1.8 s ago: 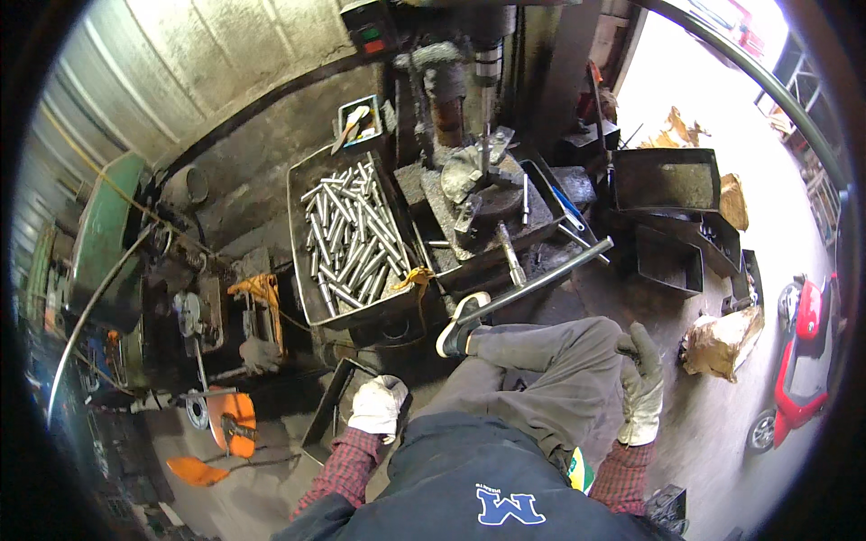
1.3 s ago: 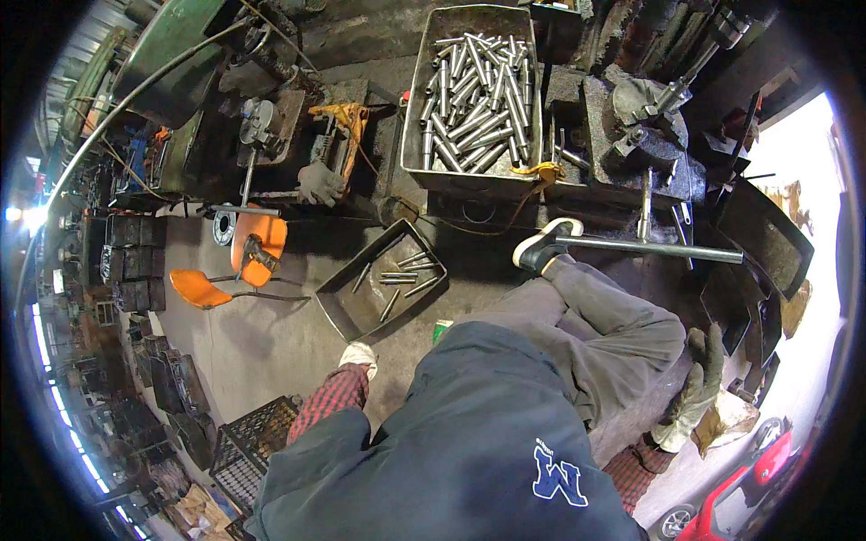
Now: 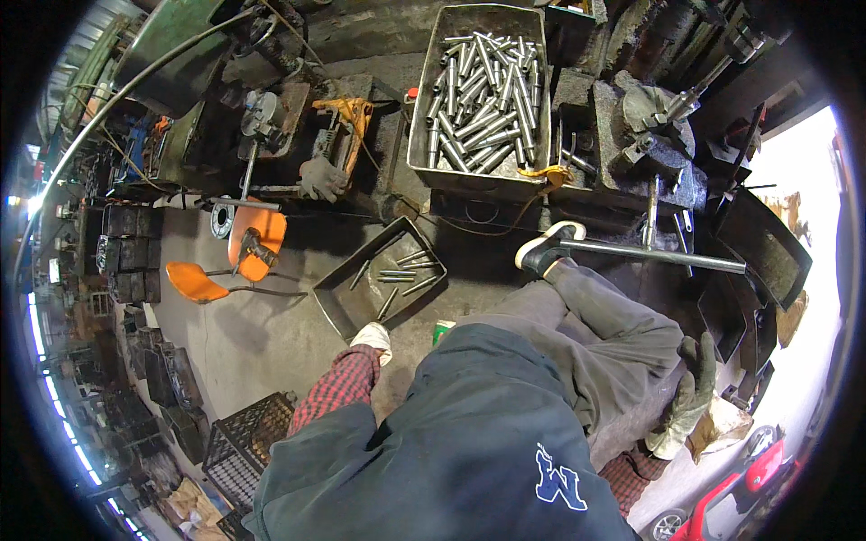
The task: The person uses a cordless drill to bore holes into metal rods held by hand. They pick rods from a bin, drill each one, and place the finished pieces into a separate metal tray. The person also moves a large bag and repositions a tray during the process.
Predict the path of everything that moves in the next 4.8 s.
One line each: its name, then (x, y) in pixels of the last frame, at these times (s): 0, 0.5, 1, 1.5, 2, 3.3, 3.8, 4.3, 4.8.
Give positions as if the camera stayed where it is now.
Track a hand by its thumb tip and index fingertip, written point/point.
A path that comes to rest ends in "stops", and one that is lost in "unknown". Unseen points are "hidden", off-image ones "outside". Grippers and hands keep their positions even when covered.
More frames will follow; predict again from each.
left hand: (373, 346)/(375, 345) (371, 356)/(374, 353) (374, 353)/(375, 350) (377, 350)/(376, 347) (373, 341)/(374, 339) (588, 447)/(587, 441) (605, 469)/(601, 469) outside (674, 502)/(670, 500)
right hand: (685, 371)/(707, 337) (685, 364)/(706, 333) (685, 366)/(707, 335) (684, 365)/(705, 335) (701, 398)/(725, 350) (679, 248)/(679, 235) (666, 207)/(663, 200) (545, 442)/(538, 432) (514, 523)/(510, 513)

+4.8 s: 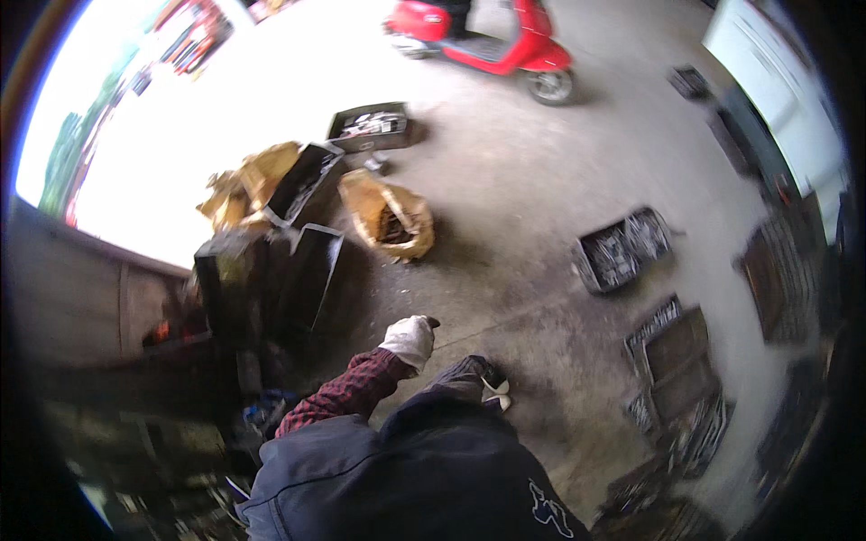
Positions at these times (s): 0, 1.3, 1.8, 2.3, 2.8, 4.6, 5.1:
worn rectangular steel bin: (233, 284) (233, 284) (237, 291) (250, 294) (354, 293) (286, 255) (294, 242)
large dark empty metal tray: hidden hidden hidden (221, 279) (221, 279) (153, 242) (229, 234)
left hand: (426, 334)/(434, 324) (289, 400)/(289, 400) (254, 396)/(258, 397) (251, 411)/(257, 413) (247, 399)/(253, 399) (118, 254)/(116, 254) (172, 237)/(172, 219)
right hand: (554, 452)/(549, 453) (426, 289)/(437, 295) (214, 257)/(213, 239) (222, 255)/(219, 248) (324, 259)/(330, 260) (236, 224)/(244, 213) (254, 257)/(252, 260)

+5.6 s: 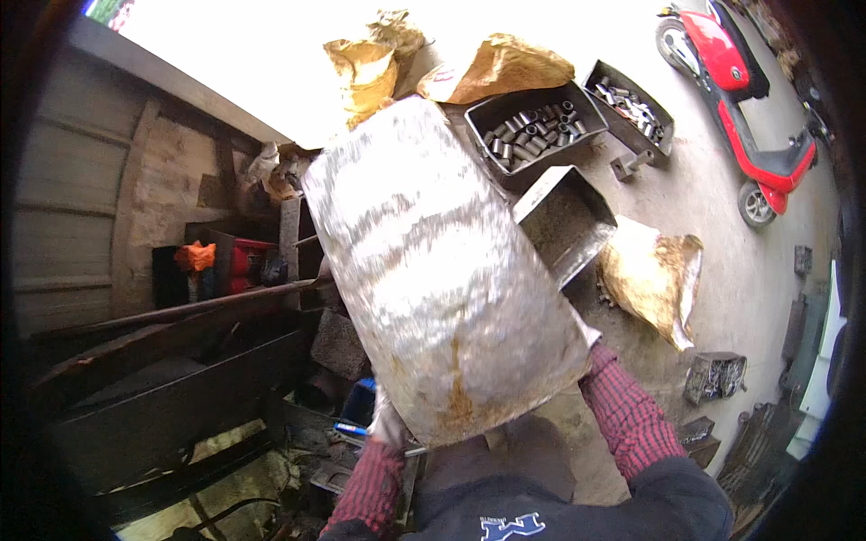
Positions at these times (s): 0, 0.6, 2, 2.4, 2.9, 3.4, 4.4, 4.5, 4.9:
large dark empty metal tray: (440, 270) (431, 309) (591, 406) (610, 395) (660, 505) (599, 495) stops
left hand: (380, 369)/(409, 355) (408, 359)/(426, 354) (577, 370)/(568, 374) (626, 380)/(617, 382) (685, 490)/(684, 489) (679, 360)/(676, 354) (696, 458)/(697, 453) (692, 465)/(694, 460) (684, 488)/(683, 487)
right hand: (552, 309)/(538, 312) (525, 330)/(522, 334) (564, 441)/(557, 434) (584, 445)/(580, 436) (588, 527)/(585, 523) (582, 534)/(586, 518) outside outside outside

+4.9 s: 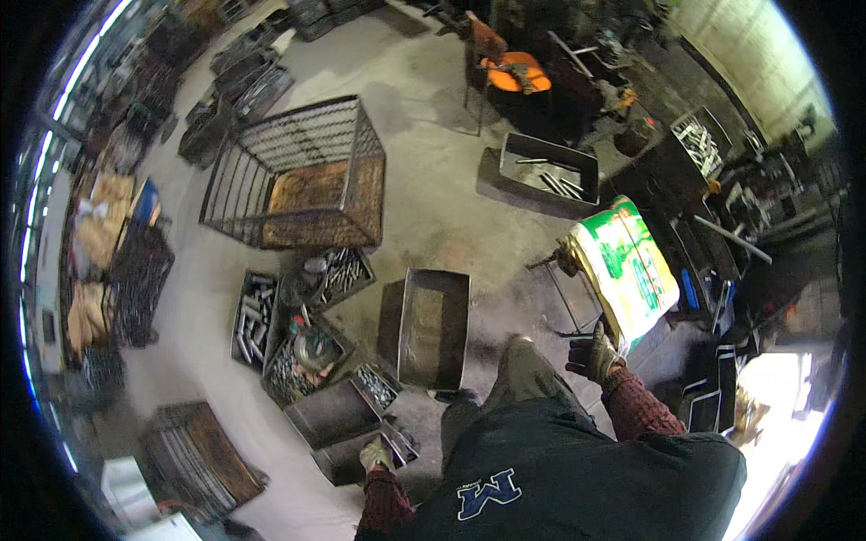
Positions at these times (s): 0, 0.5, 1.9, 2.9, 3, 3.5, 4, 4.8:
large dark empty metal tray: (434, 330) (434, 330) (434, 330) (434, 330) (434, 330) (434, 330) (434, 330) (449, 295)
cordless drill: (518, 73) (518, 73) (518, 73) (520, 85) (526, 84) (501, 139) (401, 208) (418, 223)
left hand: (388, 446)/(382, 443) (375, 369)/(359, 368) (495, 99)/(507, 95) (521, 92)/(525, 92) (525, 89)/(529, 90) (496, 100)/(486, 108) (464, 173)/(461, 191) (469, 255)/(471, 256)
right hand: (602, 320)/(572, 343) (521, 241)/(519, 238) (466, 193)/(463, 189) (438, 126)/(437, 128) (440, 128)/(440, 129) (484, 135)/(492, 130) (402, 195)/(409, 205) (421, 209)/(425, 229)

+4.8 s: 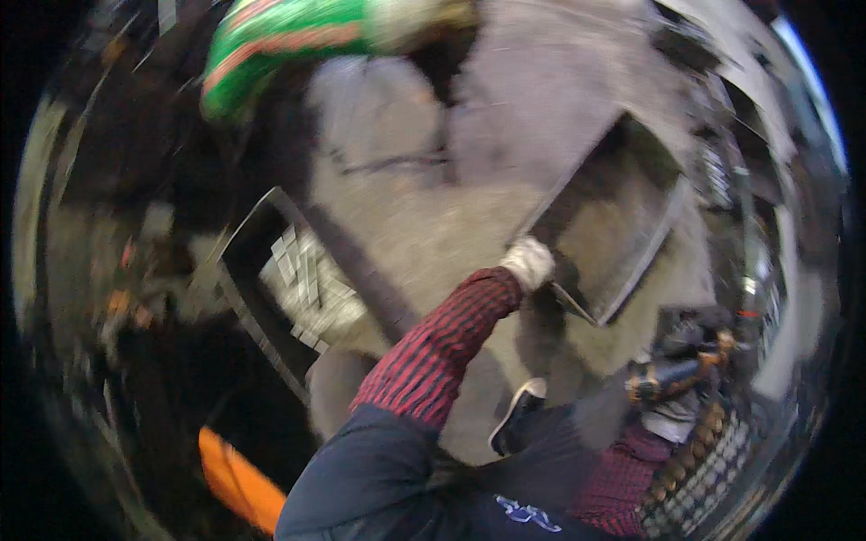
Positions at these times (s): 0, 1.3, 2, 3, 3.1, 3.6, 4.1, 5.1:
large dark empty metal tray: (602, 220) (559, 233) stops
cordless drill: (697, 352) (627, 384) (470, 436) (445, 416) (448, 414) (450, 427) (434, 415) (390, 414)
short steel rod: hidden (279, 286) (302, 289) (294, 286) (291, 288) (287, 307) (294, 300) (299, 292)
left hand: (535, 265)/(531, 263) (288, 280)/(297, 281) (291, 262)/(297, 255) (298, 252)/(306, 251) (296, 252)/(303, 251) (292, 269)/(298, 262) (308, 254)/(303, 282) (306, 255)/(317, 248)
right hand: (705, 378)/(705, 330) (632, 375)/(624, 306) (498, 422)/(495, 357) (478, 413)/(481, 367) (480, 410)/(483, 367) (486, 410)/(486, 368) (476, 400)/(474, 363) (452, 393)/(450, 357)

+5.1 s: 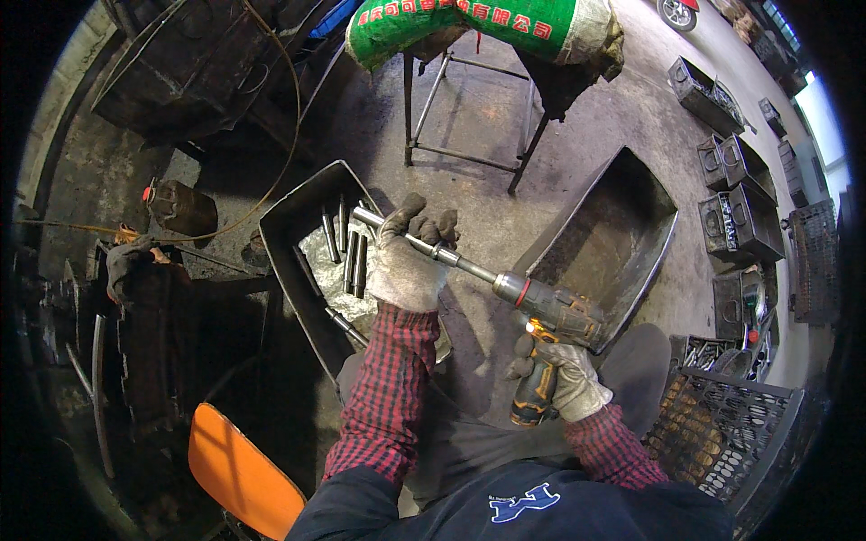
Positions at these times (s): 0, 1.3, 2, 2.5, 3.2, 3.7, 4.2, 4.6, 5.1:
cordless drill: (555, 319) (572, 338) (562, 350) (553, 369) (569, 371) (609, 376) (694, 361) (651, 387) (605, 378)
short steel rod: (405, 237) (441, 244) (448, 243) (453, 244) (459, 237) (459, 229) (583, 265) stops
short steel rod: (350, 262) (350, 262) (350, 262) (350, 262) (350, 262) (350, 262) (351, 255) (351, 250) (322, 217)
left hand: (408, 208)/(419, 205) (446, 218)/(452, 223) (449, 221)/(462, 217) (444, 217)/(460, 217) (451, 211)/(468, 216) (451, 204)/(465, 206) (390, 202)/(375, 197) (357, 263)/(351, 261) (339, 211)/(342, 208)
right hand: (543, 349)/(531, 323) (550, 365)/(558, 335) (537, 385)/(554, 341) (532, 401)/(546, 354) (547, 401)/(559, 367) (585, 401)/(593, 366) (646, 381)/(646, 346) (601, 411)/(602, 382) (594, 411)/(581, 369)

